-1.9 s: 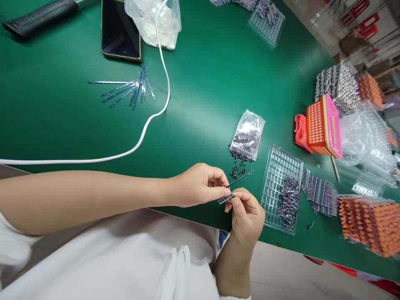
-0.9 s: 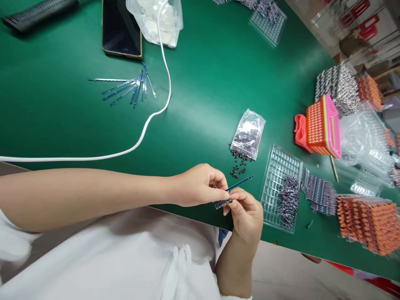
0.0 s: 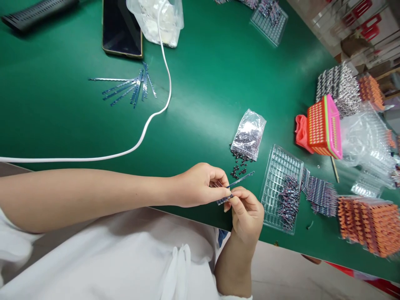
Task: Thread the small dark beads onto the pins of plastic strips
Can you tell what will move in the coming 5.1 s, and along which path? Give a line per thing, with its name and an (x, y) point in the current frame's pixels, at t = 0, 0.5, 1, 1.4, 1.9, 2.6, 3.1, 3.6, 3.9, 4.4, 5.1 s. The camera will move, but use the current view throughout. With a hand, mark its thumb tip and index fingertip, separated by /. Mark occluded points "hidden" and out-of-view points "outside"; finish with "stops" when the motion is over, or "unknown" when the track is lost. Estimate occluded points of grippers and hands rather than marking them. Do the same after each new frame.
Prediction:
bunch of blue plastic strips: (237, 182) (236, 180) (236, 180) (237, 181) (237, 186) (237, 190) (236, 192) (241, 179) (241, 181) (237, 191) (236, 172)
plastic strip with pins: (225, 199) (225, 198) (225, 199) (224, 201) (223, 204) (220, 206) (219, 207) (228, 194) (229, 194) (228, 200) (304, 183)
left hand: (230, 194)/(224, 198) (230, 194)/(225, 196) (229, 195)/(225, 196) (229, 195)/(224, 198) (227, 199)/(223, 201) (225, 199)/(221, 204) (225, 200)/(219, 205) (233, 190)/(228, 194) (230, 191)/(230, 193) (231, 196)/(223, 202) (235, 181)/(226, 183)
right hand: (232, 198)/(232, 196) (233, 197)/(231, 195) (232, 197)/(230, 196) (232, 198)/(230, 197) (230, 200)/(230, 198) (227, 203)/(228, 201) (226, 203)/(226, 202) (234, 194)/(233, 190) (235, 193)/(232, 191) (233, 200)/(229, 198) (304, 191)/(299, 189)

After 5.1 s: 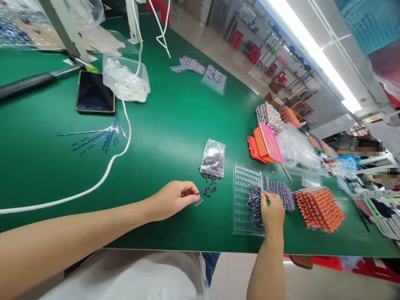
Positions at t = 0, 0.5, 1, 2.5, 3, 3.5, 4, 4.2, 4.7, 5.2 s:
bunch of blue plastic strips: (203, 189) (201, 185) (201, 185) (208, 197) (211, 203) (210, 199) (211, 204) (211, 205) (211, 202) (210, 202)
left hand: (203, 197)/(197, 202) (201, 193)/(196, 197) (201, 192)/(196, 196) (205, 210)/(202, 209) (203, 211)/(203, 213) (203, 208)/(205, 209) stops
right hand: (262, 193)/(261, 193) (210, 203)/(204, 196) (207, 202)/(203, 195) (212, 206)/(211, 207) (210, 208)/(210, 207) stops

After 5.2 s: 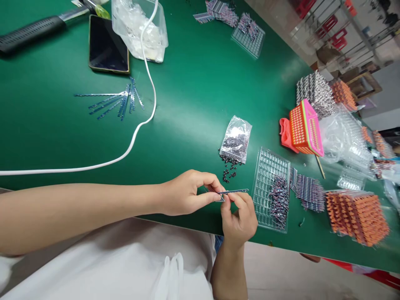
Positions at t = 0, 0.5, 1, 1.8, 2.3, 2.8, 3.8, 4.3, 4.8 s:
bunch of blue plastic strips: (231, 192) (232, 188) (228, 181) (229, 183) (230, 184) (227, 182) (226, 180) (228, 181) (228, 185)
plastic strip with pins: hidden hidden (224, 198) (223, 198) (222, 199) (219, 201) (219, 201) (219, 201) (216, 203)
left hand: (221, 197)/(222, 199) (221, 195)/(221, 196) (224, 196)/(221, 196) (224, 197)/(221, 198) (223, 196)/(221, 198) (222, 199)/(217, 198) (221, 197)/(216, 198) (220, 196)/(219, 197) (218, 198)/(214, 202)
right hand: (226, 197)/(227, 195) (224, 197)/(224, 196) (229, 200)/(229, 199) (228, 200)/(227, 199) (228, 200)/(226, 200) (225, 200)/(224, 201) (225, 199)/(223, 200) (224, 199)/(222, 200) (220, 203)/(221, 201)

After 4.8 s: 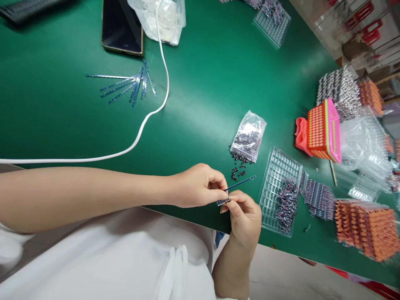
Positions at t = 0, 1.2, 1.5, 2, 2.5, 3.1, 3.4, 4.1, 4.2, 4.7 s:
bunch of blue plastic strips: (238, 184) (235, 189) (235, 190) (237, 182) (239, 189) (238, 183) (237, 171) stops
plastic strip with pins: (224, 202) (220, 205) (219, 205) (225, 200) (230, 194) (256, 195) (304, 188) hidden hidden hidden
left hand: (227, 198)/(222, 200) (223, 201)/(218, 206) (223, 200)/(218, 207) (229, 196)/(224, 199) (228, 194)/(226, 196) (232, 193)/(223, 195) (232, 182)/(224, 184) stops
right hand: (228, 201)/(229, 199) (225, 202)/(224, 203) (224, 202)/(224, 202) (231, 198)/(230, 196) (233, 198)/(230, 196) (268, 207)/(263, 203) (306, 200)/(301, 198) (246, 187)/(240, 177) (245, 187)/(240, 177) (242, 186)/(238, 178)

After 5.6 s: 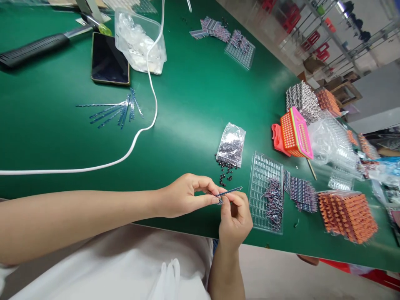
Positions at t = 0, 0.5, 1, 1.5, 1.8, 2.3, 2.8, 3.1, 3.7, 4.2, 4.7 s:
bunch of blue plastic strips: (227, 193) (227, 199) (229, 199) (228, 184) (227, 183) (228, 183) (228, 185) (228, 184) (226, 185) (224, 186) (225, 188)
plastic strip with pins: hidden hidden hidden (222, 200) (221, 199) (221, 199) (220, 199) (219, 199) (214, 205) stops
left hand: (219, 201)/(219, 202) (218, 203)/(219, 205) (218, 202)/(220, 204) (219, 197)/(218, 197) (219, 197)/(219, 197) (220, 197)/(218, 198) (218, 197)/(218, 199) (218, 196)/(217, 199) (216, 201)/(213, 203) (215, 200)/(211, 206) (213, 202)/(210, 208)
right hand: (225, 199)/(224, 197) (225, 200)/(226, 197) (223, 199)/(224, 195) (226, 202)/(225, 201) (225, 201)/(225, 201) (225, 201)/(224, 201) (223, 201)/(223, 201) (222, 200)/(222, 201) (220, 204)/(218, 203) (217, 202)/(217, 203) (215, 204)/(215, 205)

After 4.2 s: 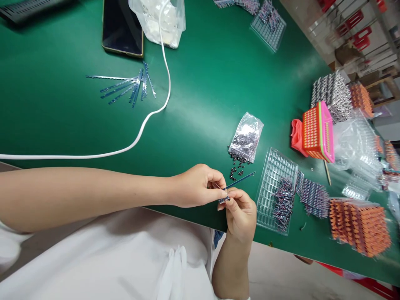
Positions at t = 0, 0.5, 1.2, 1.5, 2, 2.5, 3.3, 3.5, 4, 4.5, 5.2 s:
bunch of blue plastic strips: (238, 182) (238, 184) (237, 186) (238, 178) (244, 180) (240, 187) (235, 164) (233, 167) stops
plastic strip with pins: (224, 200) (222, 201) (221, 201) (224, 194) (229, 192) (226, 199) (289, 190) hidden hidden hidden hidden
left hand: (226, 195)/(222, 200) (224, 196)/(220, 202) (224, 196)/(219, 201) (227, 191)/(221, 194) (229, 189)/(225, 193) (229, 196)/(220, 200) (231, 176)/(225, 177) stops
right hand: (228, 197)/(227, 198) (226, 199)/(225, 199) (225, 199)/(225, 198) (228, 193)/(228, 191) (232, 193)/(231, 193) (230, 198)/(228, 197) (293, 195)/(292, 192) (261, 196)/(259, 189) (237, 185)/(232, 180) (239, 188)/(234, 183) (235, 186)/(232, 179)

